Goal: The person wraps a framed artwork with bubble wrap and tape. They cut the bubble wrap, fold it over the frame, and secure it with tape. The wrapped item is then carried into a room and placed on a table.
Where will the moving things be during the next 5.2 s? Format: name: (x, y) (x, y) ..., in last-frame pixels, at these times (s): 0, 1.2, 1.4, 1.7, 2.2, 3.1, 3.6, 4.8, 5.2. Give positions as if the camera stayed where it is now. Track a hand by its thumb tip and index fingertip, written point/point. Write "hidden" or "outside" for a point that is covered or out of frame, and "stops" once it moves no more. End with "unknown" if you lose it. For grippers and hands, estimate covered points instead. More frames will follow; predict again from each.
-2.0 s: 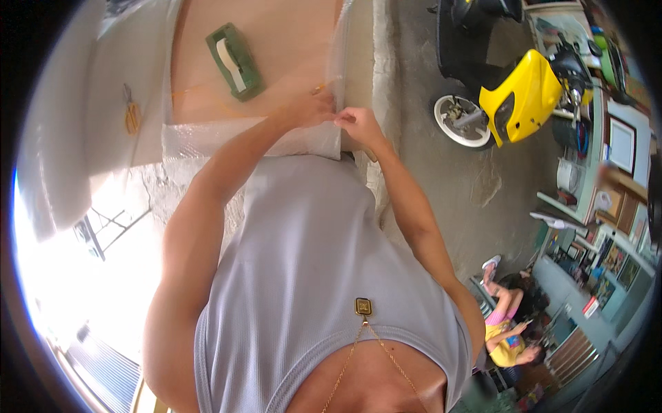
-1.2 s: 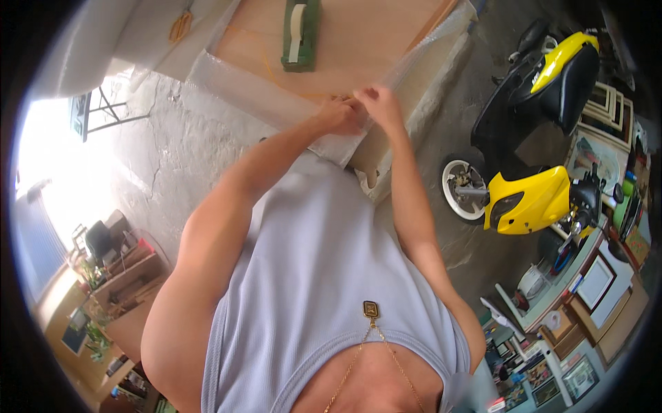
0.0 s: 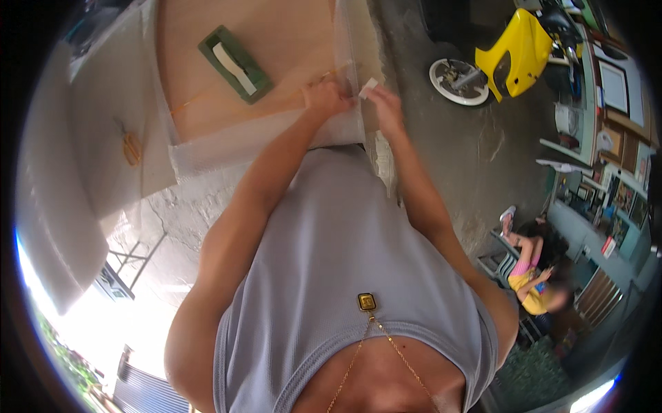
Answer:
small piece of tape: (368, 88) (356, 100) (356, 97) (350, 100) (346, 102) hidden hidden hidden hidden
small piece of tape: hidden hidden hidden hidden hidden hidden (259, 78) (354, 116) (356, 116)
left hand: (350, 101)/(342, 96) (347, 107)/(337, 98) (347, 106)/(337, 99) (346, 105)/(332, 101) (344, 105)/(331, 101) (296, 133)/(294, 114) (219, 161)/(194, 154) (344, 127)/(353, 113) (351, 118)/(358, 109)
right hand: (362, 89)/(360, 88) (356, 99)/(357, 92) (359, 95)/(356, 97) (355, 94)/(354, 96) (351, 94)/(358, 78) (295, 84)/(300, 75) (260, 78)/(257, 80) (356, 121)/(365, 119) (362, 116)/(362, 119)

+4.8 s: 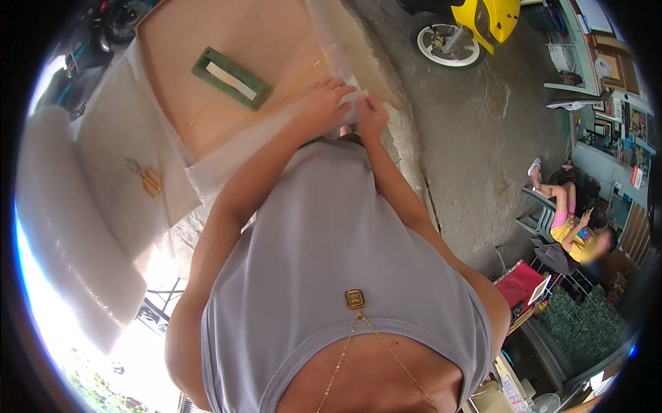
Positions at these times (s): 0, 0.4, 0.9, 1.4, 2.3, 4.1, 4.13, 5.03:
wooden picture frame with brown backing: (236, 54) (236, 54) (236, 54) (236, 54) (236, 54) (222, 44) (225, 41) (252, 45)
bubble wrap sheet: (264, 139) (267, 135) (277, 137) (273, 138) (259, 142) (290, 156) (265, 137) (283, 143)
green tape dispenser: (232, 80) (232, 80) (232, 80) (232, 80) (229, 81) (130, 139) stops
left hand: (348, 105)/(353, 90) (354, 97)/(357, 87) (355, 100)/(356, 85) (356, 101)/(354, 80) (269, 81)/(236, 107) (161, 115)/(148, 123) (160, 97)/(149, 102) outside
right hand: (359, 99)/(367, 96) (364, 94)/(365, 98) (355, 96)/(357, 100) (358, 99)/(366, 79) (359, 95)/(359, 94) (333, 140)/(327, 156) (332, 142)/(325, 158) (324, 163)/(319, 169)

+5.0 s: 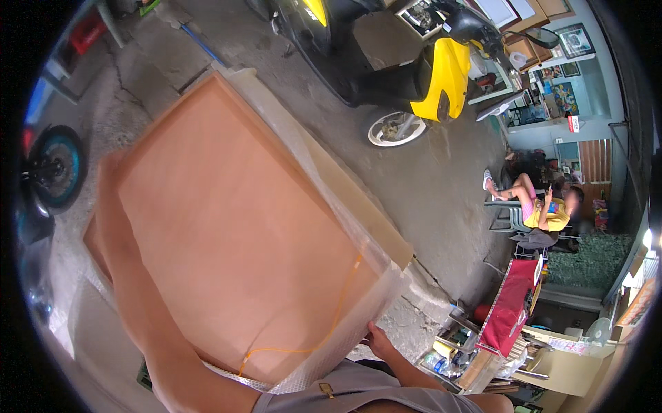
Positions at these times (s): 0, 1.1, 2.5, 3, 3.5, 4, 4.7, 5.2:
wooden picture frame with brown backing: (233, 227) (244, 212) (293, 189) (278, 306) (345, 344) (338, 346) (335, 326) (331, 326)
bubble wrap sheet: (346, 339) (389, 338) (440, 302) (457, 198) (316, 265) (275, 291) (266, 253) (262, 255)
beige table cloth: (362, 206) (362, 206) (362, 206) (362, 206) (362, 206) (362, 206) (195, 206) (193, 211)
left hand: (132, 153)/(131, 154) (57, 125)/(57, 126) (89, 66)/(81, 79) outside outside/(366, 405) (382, 398)/(385, 389) (388, 396)/(391, 386) (388, 396)/(392, 387)
right hand: (370, 323)/(359, 324) (406, 295)/(384, 299) (452, 254)/(428, 247) (417, 135)/(387, 136) (301, 285)/(297, 261) (263, 321)/(265, 297) (294, 91)/(300, 77) (258, 82)/(269, 64)

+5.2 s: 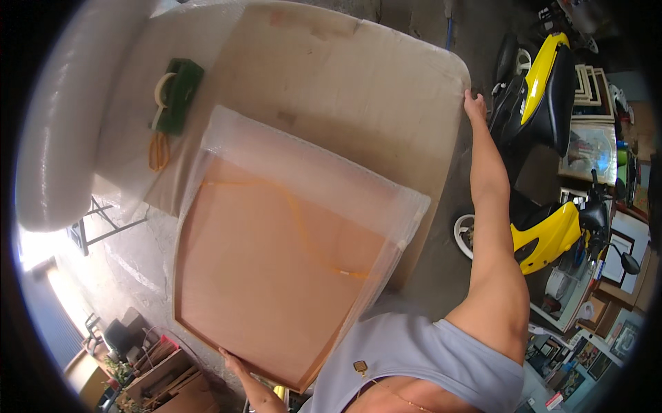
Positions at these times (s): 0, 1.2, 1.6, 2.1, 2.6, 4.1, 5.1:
wooden picture frame with brown backing: (281, 258) (279, 268) (282, 266) (285, 261) (281, 236) (302, 170) (289, 204)
bubble wrap sheet: (319, 170) (320, 180) (322, 178) (322, 169) (323, 139) (341, 31) (287, 277)
beige table cloth: (336, 88) (340, 96) (322, 87) (209, 157) stops
left hand: (221, 348)/(231, 350) (221, 353)/(231, 354) (225, 354)/(236, 356) (227, 353)/(239, 356) (221, 341)/(236, 344) (196, 208)/(195, 211) (218, 250)/(220, 235)
right hand: (462, 87)/(476, 90) (422, 33)/(425, 30) outside/(354, 3) (355, 76)/(356, 75) (366, 158)/(385, 152) (224, 249)/(222, 242) (220, 245)/(213, 238)

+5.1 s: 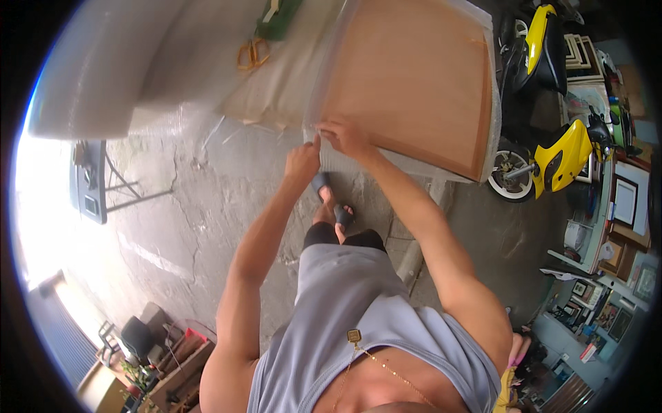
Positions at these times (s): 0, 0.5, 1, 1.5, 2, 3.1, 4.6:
wooden picture frame with brown backing: (414, 81) (404, 92) (405, 95) (403, 89) (408, 78) (404, 56) (407, 52)
bubble wrap sheet: (398, 163) (352, 161) (348, 165) (337, 155) (355, 141) (338, 130) (351, 134)
left hand: (313, 152)/(317, 136) (308, 168)/(308, 152) (312, 170)/(312, 179) (306, 157)/(307, 168) (317, 100)/(311, 114) (318, 110)/(312, 112) (316, 104)/(314, 107)
right hand: (327, 136)/(322, 128) (317, 131)/(323, 129) (319, 132)/(322, 124) (324, 136)/(323, 126) (327, 114)/(326, 117) (325, 89)/(328, 92) (320, 108)/(320, 104)

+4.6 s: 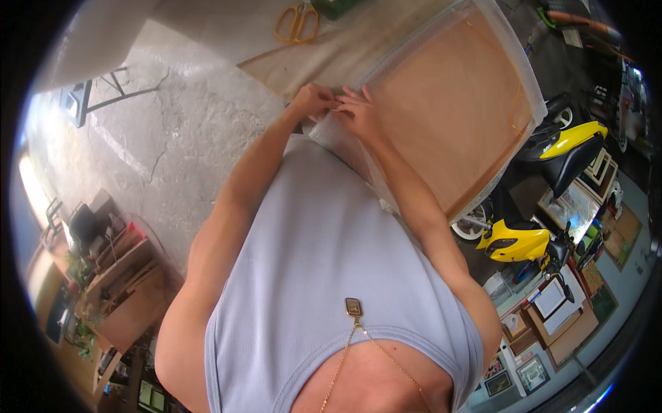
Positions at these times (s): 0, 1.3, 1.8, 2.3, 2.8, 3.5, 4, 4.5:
wooden picture frame with brown backing: (450, 112) (451, 104) (453, 103) (453, 103) (445, 113) (442, 117) (447, 125) (444, 129)
bubble wrap sheet: (352, 153) (356, 150) (356, 152) (359, 159) (359, 158) (361, 161) (343, 150) (365, 166)
left hand: (336, 104)/(333, 104) (335, 99)/(329, 97) (341, 114)/(335, 112) (341, 111)/(334, 111) (309, 120)/(314, 108) (315, 121)/(314, 120) (320, 120)/(329, 122) (348, 127)/(344, 104)
right hand: (338, 114)/(340, 110) (341, 106)/(346, 88) outside (327, 26)/(333, 26) (328, 128)/(327, 124) (323, 120)/(317, 112) (355, 127)/(373, 112) (435, 204)/(437, 206)

